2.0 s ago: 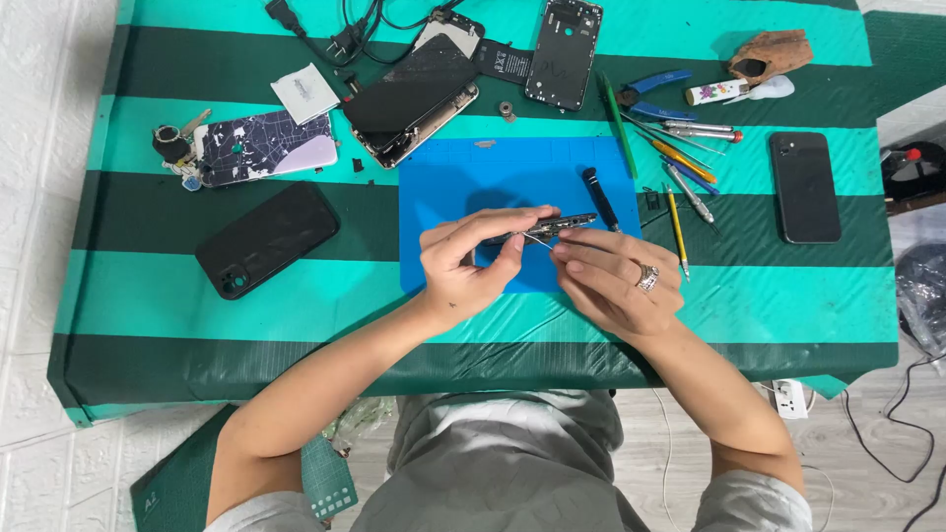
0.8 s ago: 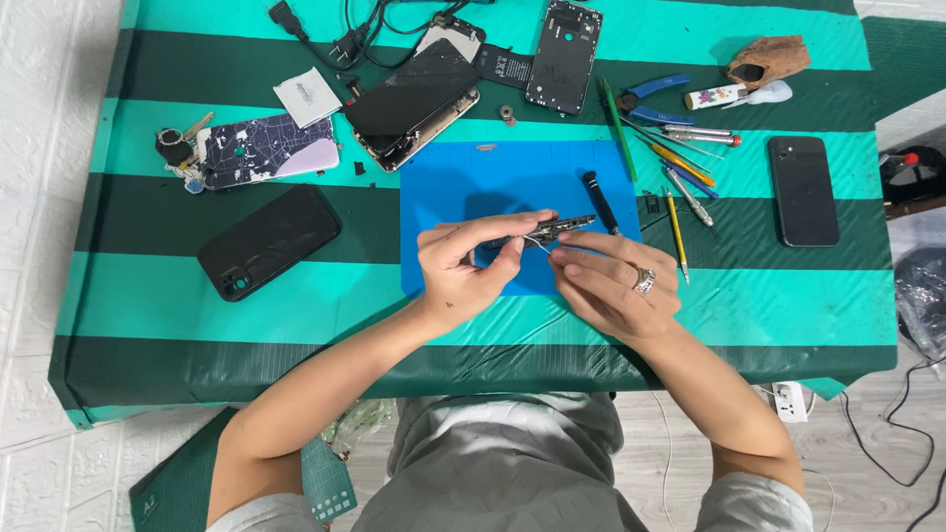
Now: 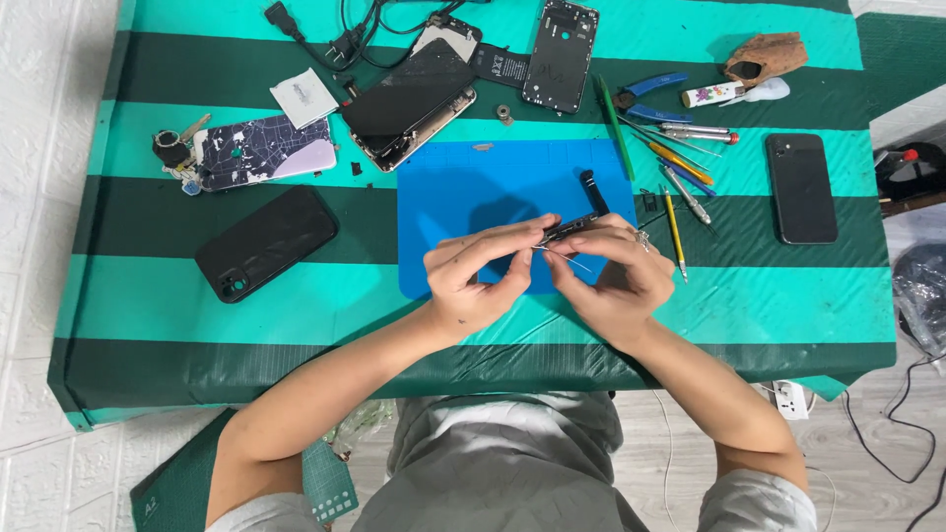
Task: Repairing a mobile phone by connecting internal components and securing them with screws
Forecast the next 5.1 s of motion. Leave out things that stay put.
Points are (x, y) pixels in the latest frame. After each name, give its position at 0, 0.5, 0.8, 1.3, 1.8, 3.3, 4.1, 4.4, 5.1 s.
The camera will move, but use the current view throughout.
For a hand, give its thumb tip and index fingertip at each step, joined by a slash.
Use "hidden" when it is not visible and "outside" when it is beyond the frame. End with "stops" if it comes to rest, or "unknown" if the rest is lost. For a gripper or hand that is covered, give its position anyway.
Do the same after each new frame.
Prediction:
opened phone with exposed circuit board: (547, 236) (546, 237) (547, 237) (547, 238) (548, 237) (539, 229) (537, 227) (535, 228) (522, 241)
left hand: (531, 244)/(546, 234) (532, 244)/(543, 234) (531, 243)/(545, 233) (525, 243)/(539, 235) (521, 244)/(541, 243) (526, 232)/(534, 220) (527, 227)/(534, 212) (525, 224)/(528, 202) (523, 215)/(524, 178)
right hand: (539, 244)/(566, 244) (539, 245)/(568, 246) (539, 245)/(565, 246) (535, 248)/(562, 249) (537, 245)/(561, 248) (539, 234)/(560, 239) (532, 239)/(547, 243) (543, 234)/(561, 237) (546, 226)/(568, 228)

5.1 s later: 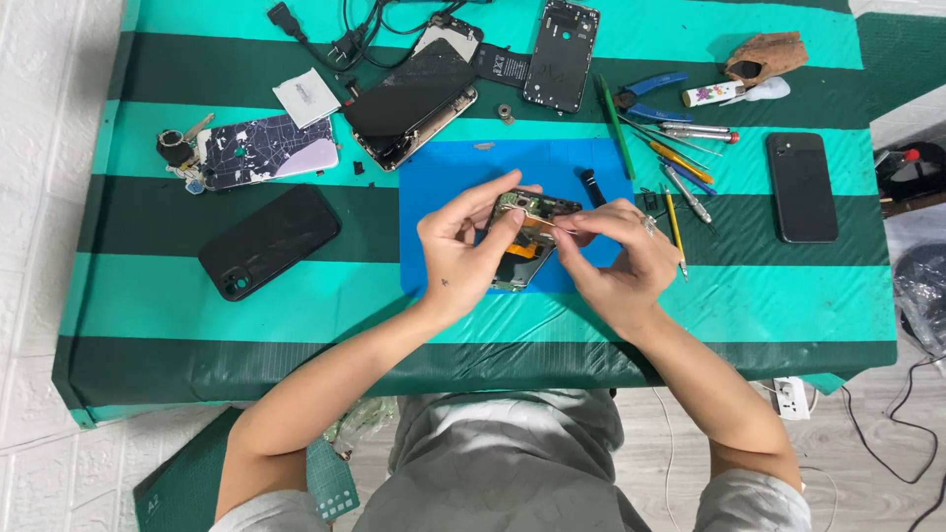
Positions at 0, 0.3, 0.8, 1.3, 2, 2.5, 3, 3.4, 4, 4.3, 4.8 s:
left hand: (524, 213)/(526, 175) (521, 200)/(520, 155) (513, 204)/(517, 168) (518, 210)/(519, 171) (519, 213)/(516, 168) (512, 220)/(512, 189) (515, 222)/(522, 199) (527, 228)/(518, 198) (533, 226)/(516, 191) (539, 229)/(523, 193) (540, 226)/(529, 200)
right hand: (548, 223)/(569, 225) (539, 220)/(554, 220) (538, 229)/(551, 233) (542, 230)/(551, 236) (540, 233)/(547, 245) (542, 237)/(549, 249) (553, 233)/(569, 237) (550, 232)/(569, 235) (549, 234)/(574, 214) (549, 237)/(573, 200) (553, 240)/(568, 211)

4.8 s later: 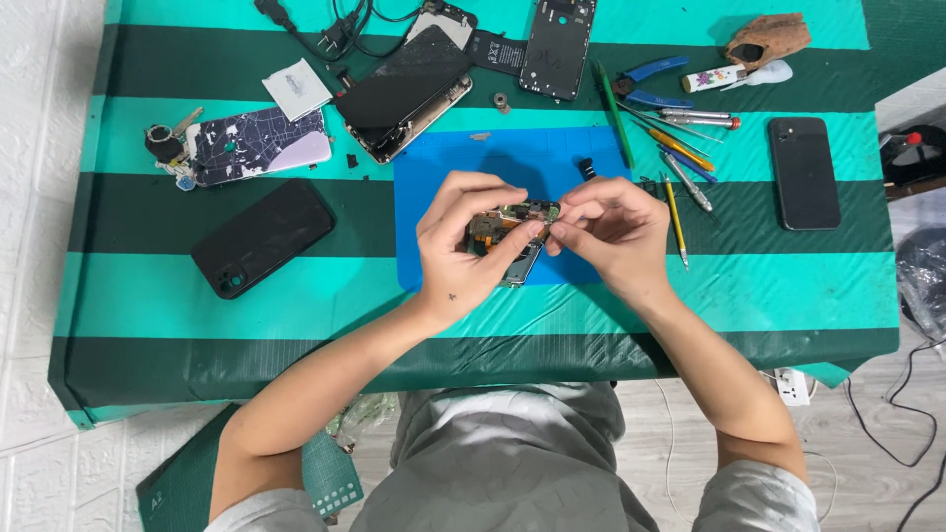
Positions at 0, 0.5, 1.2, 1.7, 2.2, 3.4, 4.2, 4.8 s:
left hand: (536, 218)/(525, 191) (538, 224)/(528, 205) (536, 230)/(529, 211) (532, 233)/(537, 229) stops

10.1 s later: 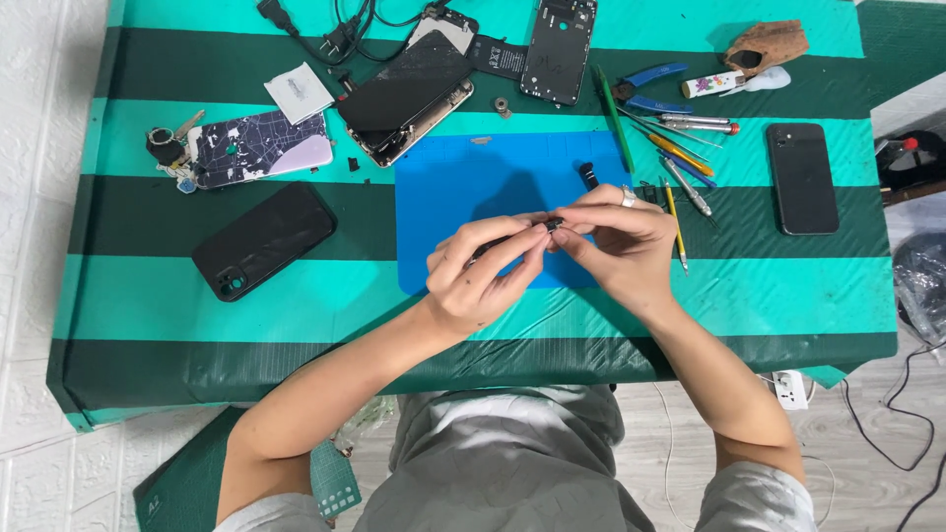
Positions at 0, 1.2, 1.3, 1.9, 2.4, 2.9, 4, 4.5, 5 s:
opened phone with exposed circuit board: (528, 235) (528, 234) (528, 233) (529, 234) (523, 219) (503, 219) (500, 207) stops
left hand: (539, 230)/(543, 229) (541, 231)/(546, 229) (541, 234)/(546, 232) (539, 235)/(547, 233) (541, 213)/(538, 166) (543, 179)/(538, 133) (531, 189)/(527, 146) (526, 185)/(530, 159) (526, 182)/(534, 144)
right hand: (552, 234)/(557, 211) (551, 233)/(558, 210) (551, 234)/(559, 212) (551, 233)/(560, 210) (561, 216)/(569, 191) (583, 177)/(577, 147) (585, 168)/(585, 159) (605, 148)/(595, 142) (643, 134)/(631, 133)

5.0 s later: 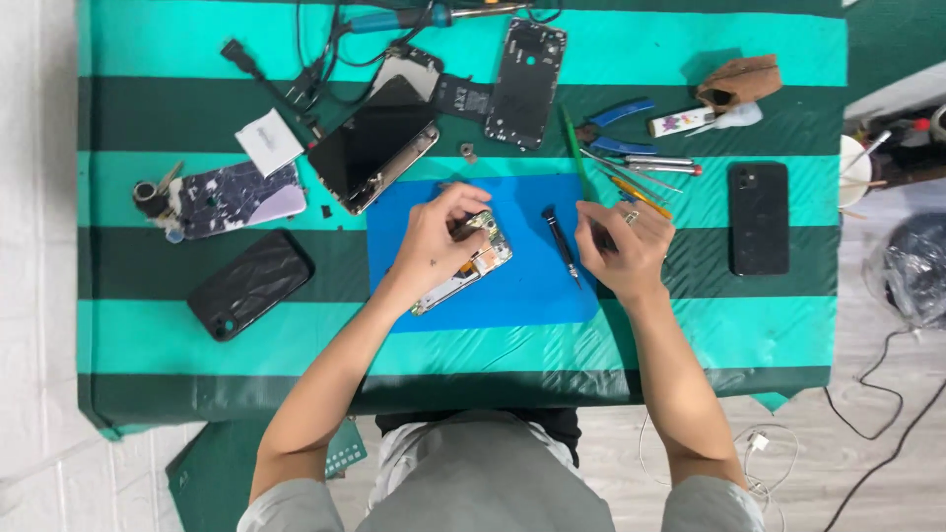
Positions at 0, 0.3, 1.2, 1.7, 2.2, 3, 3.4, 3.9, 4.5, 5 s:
metal tweezers: (630, 171) (630, 171) (630, 171) (630, 171) (630, 171) (630, 171) (620, 171) (661, 162) (553, 223) (561, 222)
left hand: (483, 237)/(491, 203) (482, 232)/(489, 204) (482, 233)/(481, 207) (481, 235)/(478, 203) (497, 294)/(497, 212) (490, 270)/(514, 205) (491, 268)/(517, 205) (494, 268)/(494, 232) (492, 267)/(492, 253) (492, 267)/(497, 238)
right hand: (587, 207)/(576, 206) (570, 210)/(560, 212) (610, 183)/(600, 179) (588, 181)/(577, 180) (625, 169)/(621, 165) (636, 183)/(641, 181) (644, 189)/(647, 185) (657, 175)/(660, 182) (537, 244)/(533, 218) (561, 232)/(548, 186)

